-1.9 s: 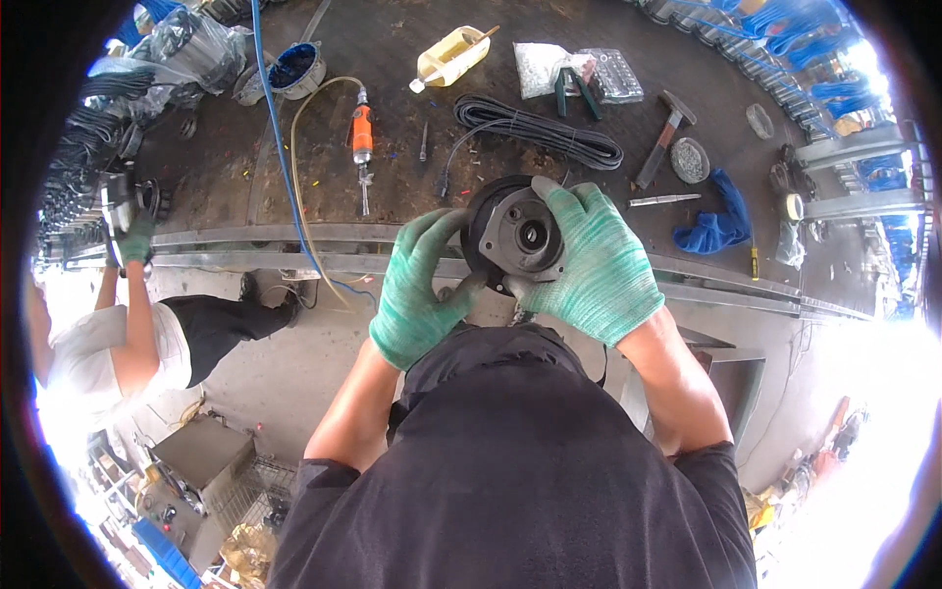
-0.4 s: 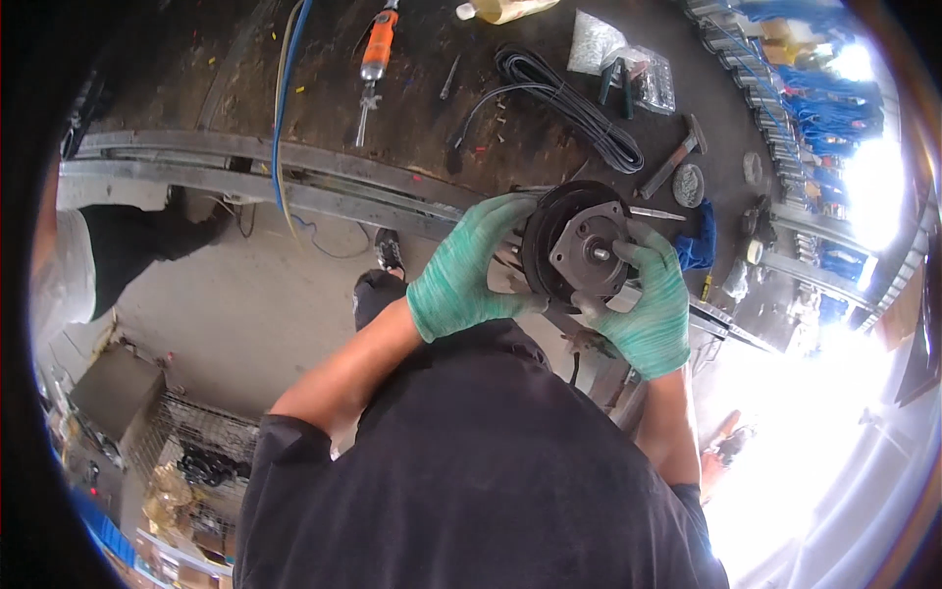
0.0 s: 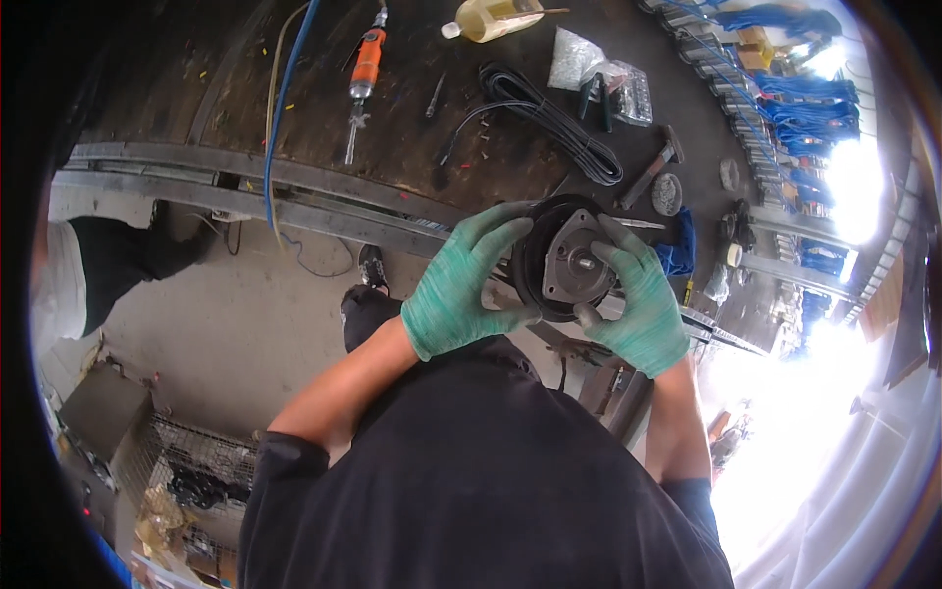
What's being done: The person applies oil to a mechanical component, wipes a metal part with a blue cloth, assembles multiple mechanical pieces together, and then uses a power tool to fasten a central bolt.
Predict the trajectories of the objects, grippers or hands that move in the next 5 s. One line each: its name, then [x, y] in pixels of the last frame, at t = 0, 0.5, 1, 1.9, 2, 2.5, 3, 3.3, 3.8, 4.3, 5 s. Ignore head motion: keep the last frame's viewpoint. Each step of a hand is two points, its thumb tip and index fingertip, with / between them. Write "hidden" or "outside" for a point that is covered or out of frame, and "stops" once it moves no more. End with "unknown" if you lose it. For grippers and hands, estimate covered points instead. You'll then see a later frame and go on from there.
orange pneumatic screwdriver: [367, 63] [367, 63] [367, 63] [367, 63] [367, 63] [367, 63] [367, 63] [367, 63] [382, 52] [698, 173] [699, 200]
left hand: [528, 313]/[533, 217] [552, 311]/[556, 215] [561, 307]/[560, 215] [552, 308]/[559, 225] [551, 309]/[557, 224] [411, 132]/[407, 125] [414, 106]/[396, 92] [357, 63]/[334, 58] [373, 78]/[362, 80] [603, 232]/[580, 167] [608, 232]/[594, 186]
right hand: [586, 312]/[590, 244] [590, 305]/[589, 245] [587, 297]/[593, 243] [588, 296]/[594, 248] [590, 296]/[595, 247] [638, 279]/[638, 274] [605, 320]/[610, 311] [605, 324]/[608, 316] [612, 311]/[616, 302] [652, 219]/[617, 156] [729, 155]/[687, 112]

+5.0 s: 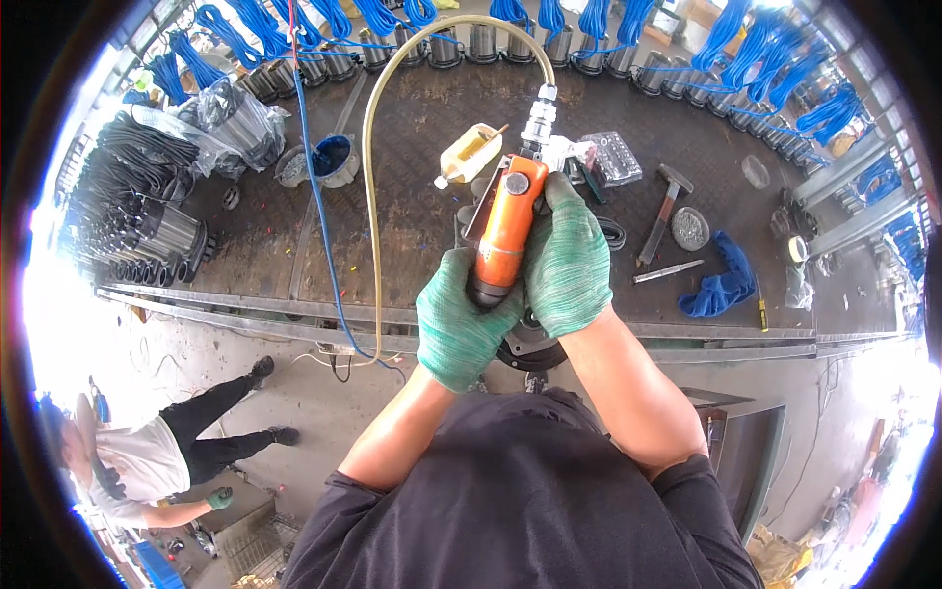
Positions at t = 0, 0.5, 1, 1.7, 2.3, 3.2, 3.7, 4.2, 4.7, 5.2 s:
orange pneumatic screwdriver: [505, 228] [556, 190] [609, 165] [637, 171] [649, 201] [649, 229] [631, 221] [589, 218] [583, 223] [576, 241]
small metal screw: hidden hidden hidden [491, 257] [508, 330] [517, 351] [505, 328] hidden hidden hidden
left hand: [518, 284]/[484, 258] [551, 247]/[533, 207] [490, 257]/[494, 250] [485, 247]/[484, 239] [501, 339]/[498, 320] [515, 365]/[505, 346] [507, 346]/[496, 319] [571, 302]/[558, 249] [583, 301]/[566, 287] [577, 320]/[564, 280]
right hand: [552, 175]/[504, 173] [547, 162]/[531, 171] [625, 133]/[582, 137] [633, 155]/[603, 135] [654, 174]/[643, 145] [649, 211]/[628, 187] [642, 195]/[624, 191] [606, 193]/[555, 188] [568, 218]/[549, 219] [549, 246]/[549, 225]

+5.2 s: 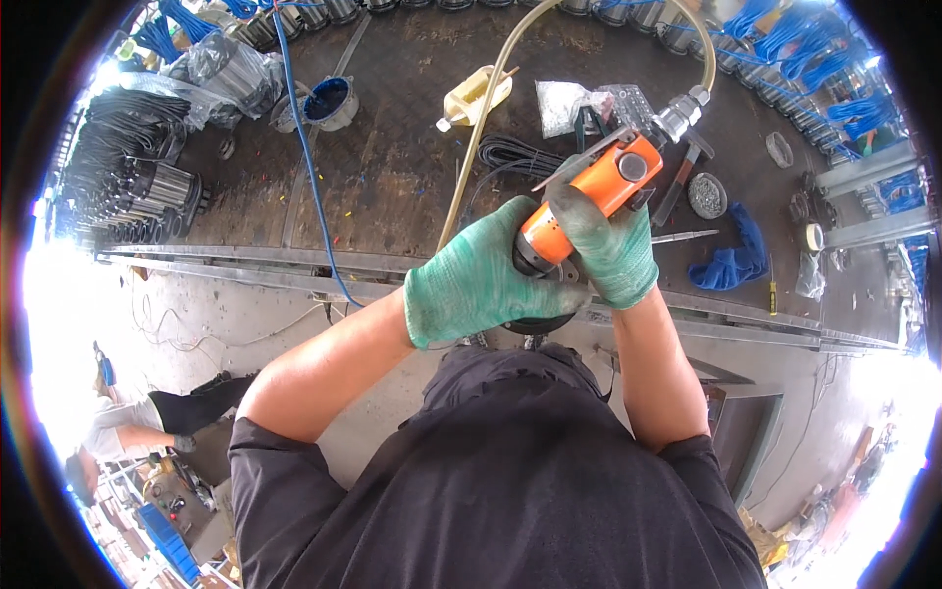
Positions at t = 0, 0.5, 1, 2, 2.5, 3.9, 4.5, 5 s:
orange pneumatic screwdriver: [586, 203] [580, 204] [589, 217] [701, 190] [672, 154] [658, 142] [559, 170] [506, 187]
small metal screw: hidden hidden hidden [592, 416] [592, 397] [540, 261] [514, 245] [511, 244]
left hand: [581, 289]/[570, 241] [574, 286]/[562, 255] [558, 302]/[550, 302] [548, 334]/[553, 289] [543, 339]/[553, 307] [533, 330]/[543, 300] [536, 329]/[542, 301] [563, 326]/[544, 296]
right hand: [555, 202]/[556, 177] [550, 191]/[555, 182] [572, 192]/[558, 195] [726, 146]/[667, 129] [691, 116]/[639, 103] [669, 107]/[637, 93] [510, 162]/[506, 134] [466, 209]/[467, 155]

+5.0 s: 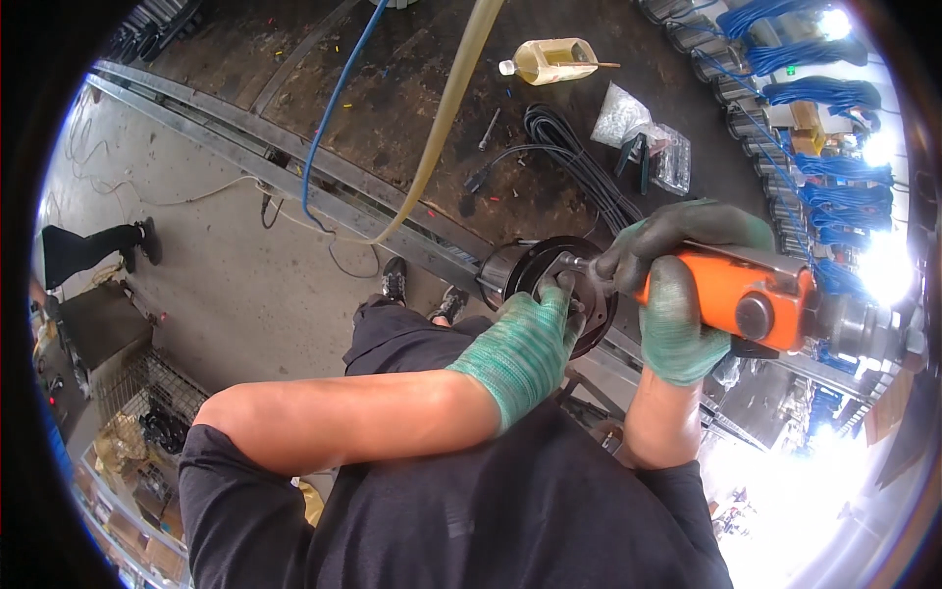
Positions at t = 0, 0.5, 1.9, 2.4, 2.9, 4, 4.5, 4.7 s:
orange pneumatic screwdriver: [721, 294] [766, 301] [619, 297] [619, 294] [623, 293] [781, 350] [764, 348] [764, 344]
small metal screw: hidden hidden hidden hidden [496, 164] [516, 312] [573, 329] [591, 307]
left hand: [560, 357]/[550, 316] [541, 348]/[558, 314] [503, 186]/[508, 185] [504, 195]/[511, 189] [511, 176]/[510, 161] [559, 373]/[563, 339] [568, 355]/[603, 345] [599, 332]/[624, 317]
right hand: [650, 270]/[680, 205] [730, 278]/[739, 189] [596, 324]/[596, 287] [596, 321]/[594, 277] [598, 320]/[593, 282] [809, 343]/[814, 303] [794, 337]/[791, 303] [782, 330]/[787, 300]

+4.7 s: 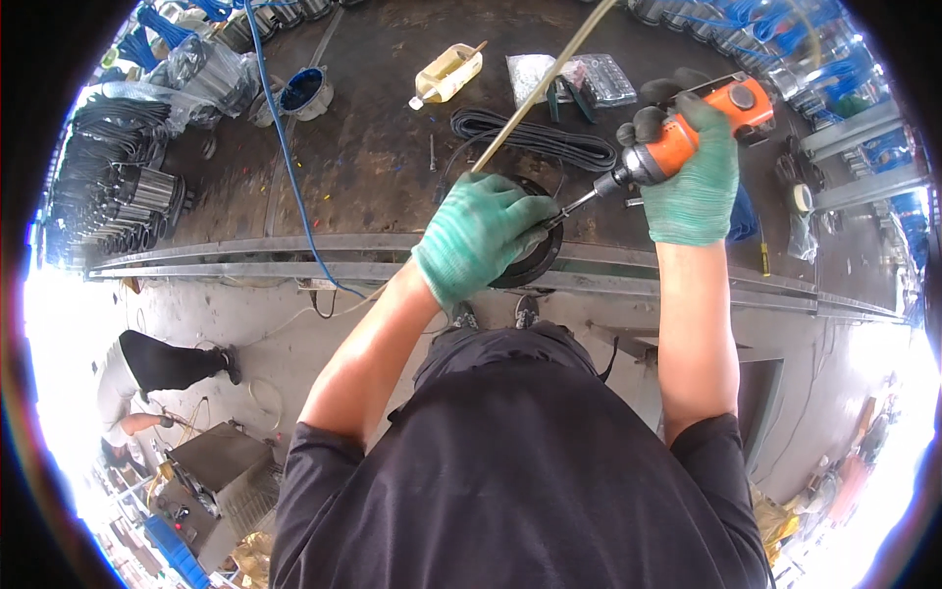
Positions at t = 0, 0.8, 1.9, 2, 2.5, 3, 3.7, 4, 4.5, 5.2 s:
orange pneumatic screwdriver: [692, 133] [578, 140] [696, 233] [692, 229] [689, 209] [618, 144] [566, 213] [562, 209] [563, 195] [629, 111]
small metal screw: [546, 225] hidden [581, 240] [579, 236] [572, 232] [540, 226] stops
left hand: [539, 234]/[548, 208] [531, 249]/[519, 166] [558, 271]/[557, 190] [552, 271]/[552, 189] [538, 264]/[540, 180] [502, 256]/[507, 171] [470, 168]/[474, 166] [471, 168]/[472, 165] [450, 217]/[450, 199] [483, 215]/[485, 201]
right hand: [686, 102]/[676, 78] [516, 165]/[513, 125] [640, 219]/[653, 172] [639, 222]/[656, 164] [617, 204]/[622, 179] [575, 185]/[567, 159] [547, 237]/[544, 203] [543, 235]/[536, 197] [543, 226]/[537, 186] [604, 100]/[584, 90]

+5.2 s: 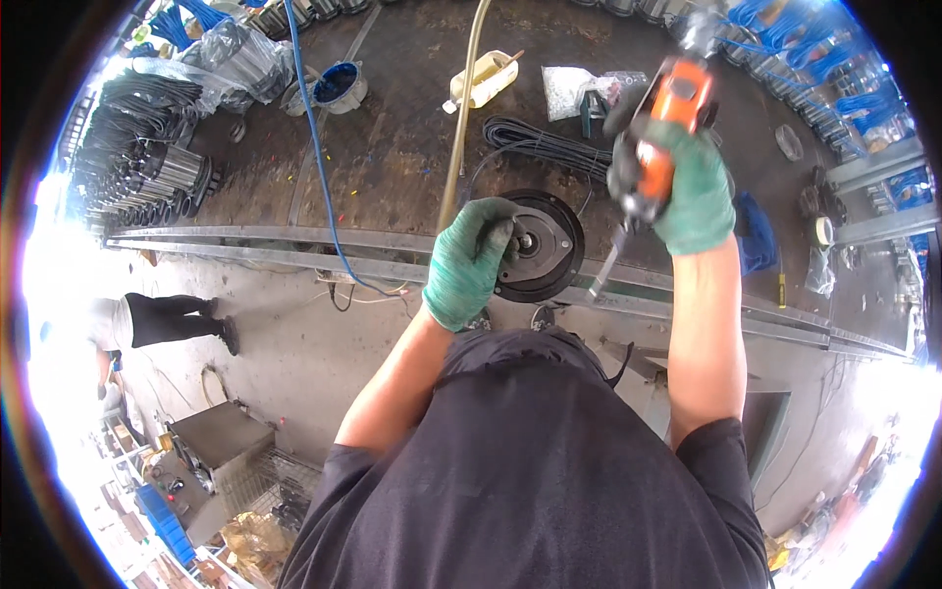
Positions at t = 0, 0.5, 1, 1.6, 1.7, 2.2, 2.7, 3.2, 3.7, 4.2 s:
orange pneumatic screwdriver: [665, 140] [654, 114] [653, 131] [648, 157] [655, 163] [638, 179] [617, 169] [584, 191] [552, 226] [521, 237]
small metal screw: [514, 219] [507, 216] [503, 216] [508, 242] [516, 257] [499, 278] [484, 276] [461, 271] [447, 269] [432, 265]
left hand: [510, 228]/[513, 214] [502, 225]/[505, 210] [500, 222]/[502, 206] [491, 242]/[502, 214] [492, 252]/[505, 228] [524, 297]/[508, 233] [515, 284]/[512, 232] [518, 278]/[512, 235] [536, 298]/[516, 232] [539, 297]/[521, 238]
right hand: [642, 127]/[622, 114] [644, 82]/[645, 75] [646, 99]/[648, 98] [648, 124]/[642, 123] [650, 131]/[647, 127] [625, 150]/[627, 133] [590, 147]/[590, 123] [530, 180]/[547, 132] [497, 229]/[501, 179] [479, 227]/[482, 212]

